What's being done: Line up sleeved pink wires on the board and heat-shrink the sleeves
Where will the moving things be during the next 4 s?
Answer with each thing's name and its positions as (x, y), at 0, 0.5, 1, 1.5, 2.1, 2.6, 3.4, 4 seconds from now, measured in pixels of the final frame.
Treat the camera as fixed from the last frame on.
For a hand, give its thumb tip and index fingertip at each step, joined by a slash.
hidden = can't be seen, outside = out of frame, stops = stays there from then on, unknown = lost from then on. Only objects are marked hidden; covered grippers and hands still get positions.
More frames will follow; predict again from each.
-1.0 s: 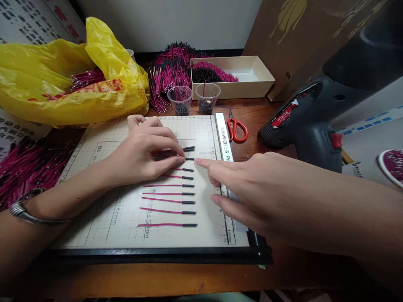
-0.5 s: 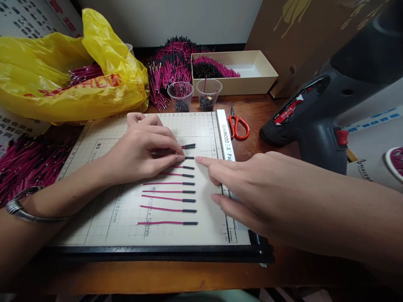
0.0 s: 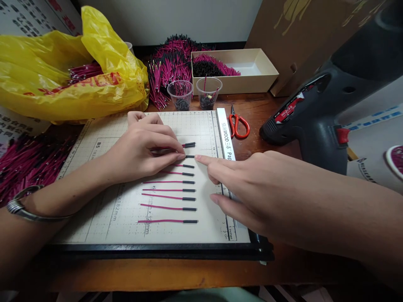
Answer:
pink wire with black sleeve: (183, 147) (183, 147) (183, 147) (180, 148) (180, 150) (180, 151) (180, 152) (179, 155)
left hand: (185, 153)/(182, 159) (184, 157)/(180, 162) (184, 154)/(178, 159) (184, 144)/(180, 150) (187, 147)/(179, 153) stops
right hand: (212, 191)/(207, 170) (220, 189)/(206, 172) (222, 185)/(205, 165) (221, 179)/(207, 161) (219, 184)/(206, 169) (216, 185)/(213, 178) (222, 187)/(206, 166) (224, 186)/(208, 164)

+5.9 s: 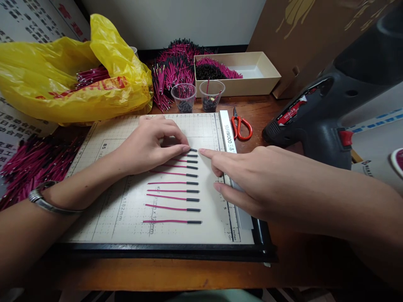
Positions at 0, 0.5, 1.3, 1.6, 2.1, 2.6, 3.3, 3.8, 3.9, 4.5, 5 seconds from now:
left hand: (189, 146)/(185, 151) (190, 147)/(187, 152) (189, 147)/(185, 152) (188, 146)/(184, 151) (187, 147)/(182, 152) (188, 146)/(182, 152) (188, 147)/(182, 152) (187, 146)/(183, 150) (187, 145)/(183, 148) (186, 151)/(179, 156) (187, 152)/(180, 157)
right hand: (221, 179)/(216, 175) (215, 182)/(208, 164) (221, 181)/(208, 162) (220, 184)/(207, 162) (218, 182)/(209, 166) (218, 180)/(211, 169) (224, 181)/(215, 174) (231, 184)/(212, 165) (233, 185)/(215, 173) (223, 188)/(218, 186) (224, 190)/(220, 185)

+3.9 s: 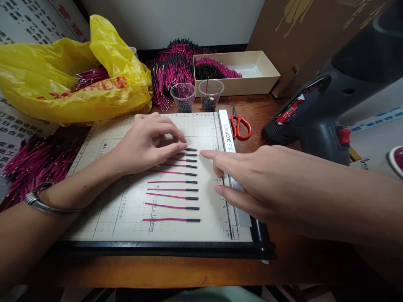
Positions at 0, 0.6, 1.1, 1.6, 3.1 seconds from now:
left hand: (186, 144)/(182, 147) (185, 150)/(178, 155) (186, 151)/(179, 156) (185, 149)/(179, 154) (178, 132)/(175, 138)
right hand: (231, 183)/(214, 172) (221, 187)/(217, 184) (223, 188)/(219, 184) (232, 181)/(233, 179) outside/(299, 101)

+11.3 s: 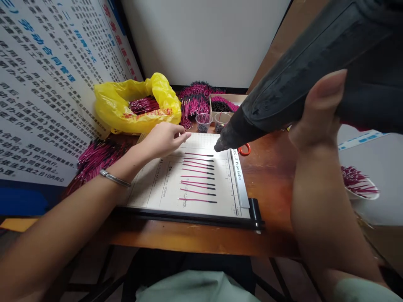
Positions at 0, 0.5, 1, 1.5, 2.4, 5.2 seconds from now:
dark gray heat gun: (334, 75) (360, 53) (365, 47) (347, 44) (357, 43) hidden
left hand: (189, 135)/(180, 143) (199, 161)/(197, 148) (199, 162)/(198, 149) (196, 164)/(195, 150) (196, 169)/(193, 150) (195, 188)/(184, 161)
right hand: (295, 80)/(302, 37) (338, 71)/(291, 48) (323, 64)/(301, 16) (308, 69)/outside (318, 70)/outside unknown

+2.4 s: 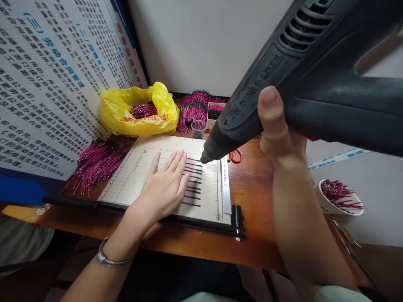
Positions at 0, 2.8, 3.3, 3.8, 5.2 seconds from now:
dark gray heat gun: (302, 71) hidden hidden hidden (311, 70)
left hand: (185, 172)/(185, 154) (180, 190)/(173, 164) (174, 188)/(170, 166) (182, 202)/(182, 181) (184, 176)/(184, 159)

